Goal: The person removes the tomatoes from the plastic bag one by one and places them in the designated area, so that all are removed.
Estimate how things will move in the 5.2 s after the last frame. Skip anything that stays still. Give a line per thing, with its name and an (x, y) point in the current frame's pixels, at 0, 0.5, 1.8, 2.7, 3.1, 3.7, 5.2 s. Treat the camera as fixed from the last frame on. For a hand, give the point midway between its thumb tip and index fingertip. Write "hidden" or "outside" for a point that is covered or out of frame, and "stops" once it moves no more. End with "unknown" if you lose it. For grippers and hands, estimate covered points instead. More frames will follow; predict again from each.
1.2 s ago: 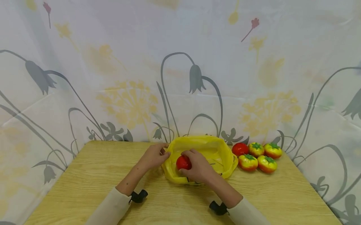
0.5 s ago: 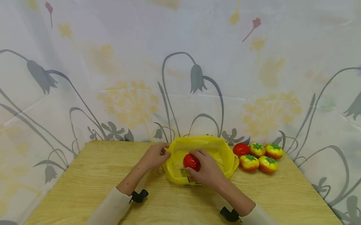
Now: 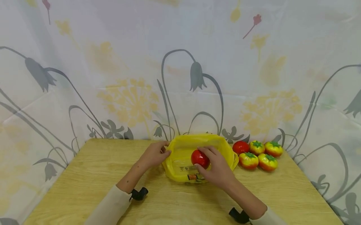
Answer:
red tomato: (200, 159) (211, 159) (243, 150) (261, 146) (268, 147) (281, 149) (286, 161)
right hand: (197, 157) (208, 157) (240, 148) (259, 143) (267, 143) (279, 145) (285, 157)

